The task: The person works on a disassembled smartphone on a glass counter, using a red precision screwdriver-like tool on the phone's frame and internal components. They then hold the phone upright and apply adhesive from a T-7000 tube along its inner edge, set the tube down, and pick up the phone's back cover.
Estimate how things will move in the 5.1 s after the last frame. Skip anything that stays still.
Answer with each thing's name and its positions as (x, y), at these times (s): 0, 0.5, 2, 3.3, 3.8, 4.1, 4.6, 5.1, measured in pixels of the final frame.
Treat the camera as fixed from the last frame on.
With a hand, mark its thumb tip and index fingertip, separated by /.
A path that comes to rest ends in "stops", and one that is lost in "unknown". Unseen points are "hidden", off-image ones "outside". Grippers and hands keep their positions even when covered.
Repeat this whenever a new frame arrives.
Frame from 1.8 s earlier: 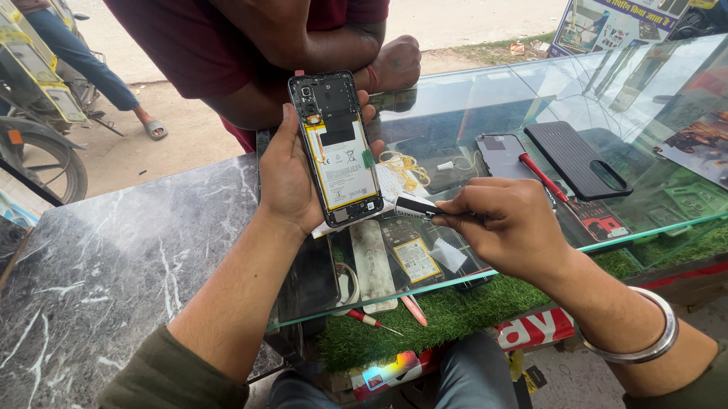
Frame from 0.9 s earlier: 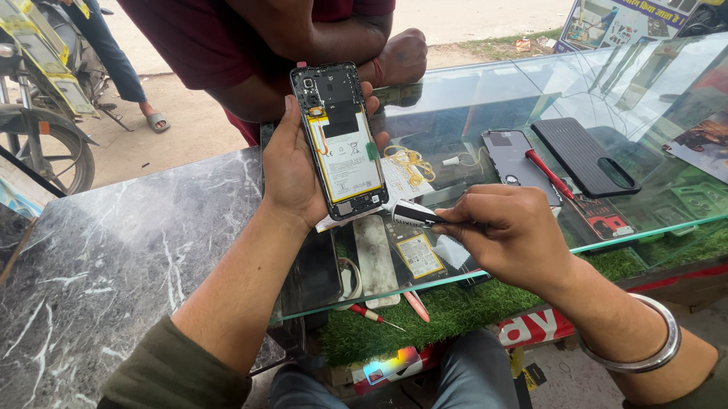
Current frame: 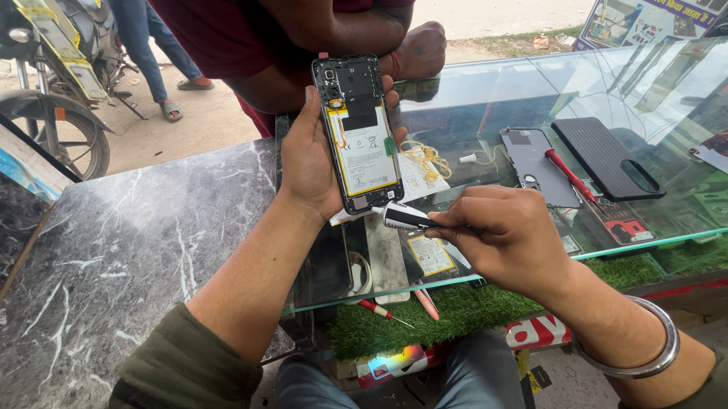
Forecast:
T-7000 adhesive tube: (421, 220) (407, 226) (396, 199) (388, 169) (385, 150) (384, 141) (382, 127) (382, 120)
left hand: (306, 86)/(371, 74) (305, 87)/(369, 72) (311, 91)/(375, 81) (311, 93)/(376, 82) (310, 86)/(374, 76) (313, 85)/(376, 79) stops
right hand: (446, 229)/(443, 222) (432, 233)/(432, 224) (417, 208)/(418, 196) (406, 177)/(410, 165) (400, 154)/(405, 142) (397, 148)/(405, 136) (393, 134)/(403, 122) (394, 127)/(401, 117)

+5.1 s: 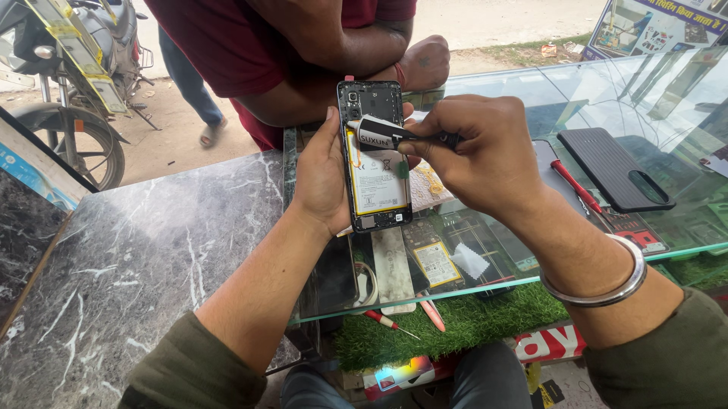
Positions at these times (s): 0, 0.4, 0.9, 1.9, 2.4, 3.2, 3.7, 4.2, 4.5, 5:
T-7000 adhesive tube: (397, 136) (398, 129) (398, 120) (405, 89) (542, 113) (500, 230) stops
right hand: (409, 143)/(417, 134) (408, 137)/(418, 124) (408, 128)/(419, 112) (416, 95)/(425, 86) (564, 125)/(549, 94) (510, 197)/(503, 172) (468, 186)/(453, 170) (446, 202)/(437, 190) stops

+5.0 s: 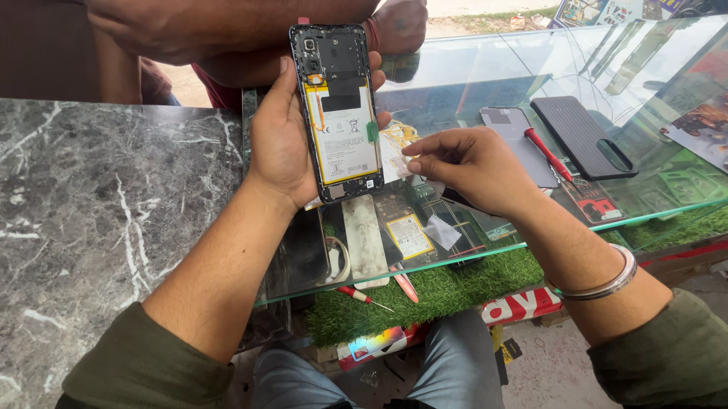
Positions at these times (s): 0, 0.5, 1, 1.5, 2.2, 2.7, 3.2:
small white glue cap: hidden hidden hidden (397, 173) (415, 184) stops
red precision screwdriver: (551, 156) (551, 156) (551, 156) (551, 156) (556, 158) (570, 147) (564, 141)
right hand: (414, 167)/(406, 156) (413, 168)/(406, 156) (411, 175)/(401, 160) (411, 189)/(396, 170) (544, 149)/(546, 143) (567, 159)/(574, 156) (511, 187)/(559, 127)

